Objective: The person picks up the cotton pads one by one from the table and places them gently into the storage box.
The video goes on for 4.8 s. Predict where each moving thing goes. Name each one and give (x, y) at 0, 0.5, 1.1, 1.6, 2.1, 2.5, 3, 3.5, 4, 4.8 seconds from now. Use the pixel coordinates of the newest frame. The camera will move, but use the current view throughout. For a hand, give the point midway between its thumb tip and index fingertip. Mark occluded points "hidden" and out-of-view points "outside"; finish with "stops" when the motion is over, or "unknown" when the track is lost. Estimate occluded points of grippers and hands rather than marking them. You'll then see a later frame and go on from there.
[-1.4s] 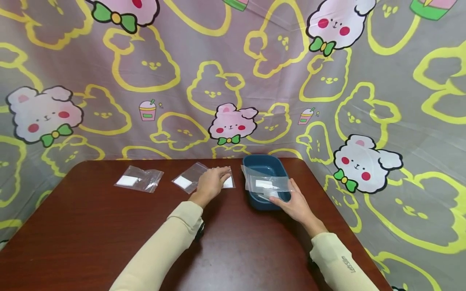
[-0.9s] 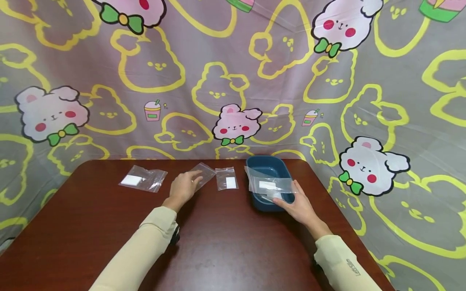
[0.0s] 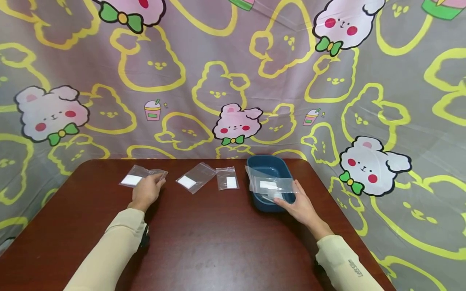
large clear zip bag with cotton pad: (142, 176) (145, 177) (145, 178) (145, 178) (146, 179) (146, 179) (148, 176) (146, 166) (136, 160) (132, 158)
left hand: (162, 177) (148, 178) (148, 180) (146, 182) (144, 183) (143, 182) (142, 176) (136, 165) (124, 159) (120, 157)

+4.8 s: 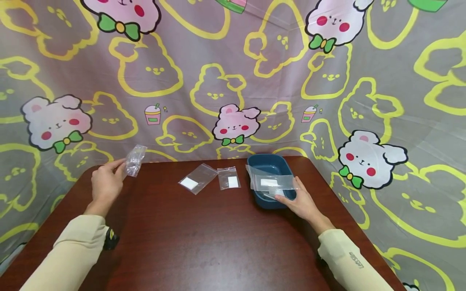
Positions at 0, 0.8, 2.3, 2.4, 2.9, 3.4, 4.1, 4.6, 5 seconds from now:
large clear zip bag with cotton pad: (134, 161) (171, 162) (244, 157) (248, 158) (269, 166) (278, 174) (275, 183) stops
left hand: (123, 161) (162, 161) (238, 155) (242, 156) (263, 162) (274, 169) (264, 171) (240, 174) (216, 176)

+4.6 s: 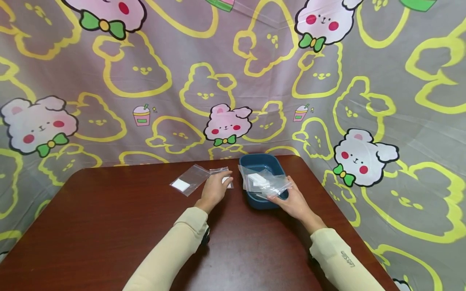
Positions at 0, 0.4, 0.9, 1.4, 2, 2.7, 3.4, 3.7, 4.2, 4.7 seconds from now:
medium clear zip bag with cotton pad: (189, 180) (189, 180) (189, 178) (190, 178) (189, 178) (189, 177) (185, 174) (184, 168) (181, 155) (182, 151)
left hand: (232, 175) (208, 177) (190, 182) (188, 184) (185, 185) (184, 186) (179, 181) (180, 175) (175, 162) (175, 159)

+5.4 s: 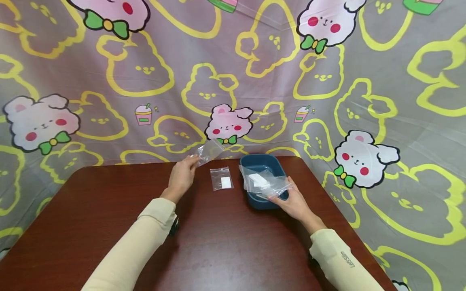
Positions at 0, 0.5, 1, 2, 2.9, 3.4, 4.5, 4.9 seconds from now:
medium clear zip bag with cotton pad: (206, 153) (231, 156) (254, 158) (276, 166) (272, 180) stops
left hand: (199, 160) (223, 162) (245, 165) (266, 170) (261, 170) (245, 173) (224, 182) (223, 184)

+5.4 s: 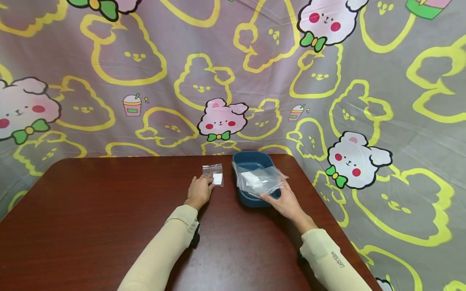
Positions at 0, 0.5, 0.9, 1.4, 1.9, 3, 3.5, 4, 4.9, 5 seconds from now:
small clear zip bag with cotton pad: (213, 175) (212, 176) (210, 176) (209, 174) (207, 168) (214, 160) (222, 160) (241, 162) (256, 160) (256, 160)
left hand: (214, 182) (211, 186) (209, 182) (207, 179) (204, 174) (210, 164) (218, 166) (238, 167) (254, 164) (254, 165)

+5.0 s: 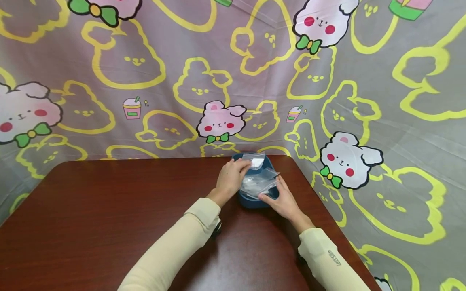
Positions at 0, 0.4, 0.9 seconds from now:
small clear zip bag with cotton pad: (253, 161) (253, 162) (250, 177)

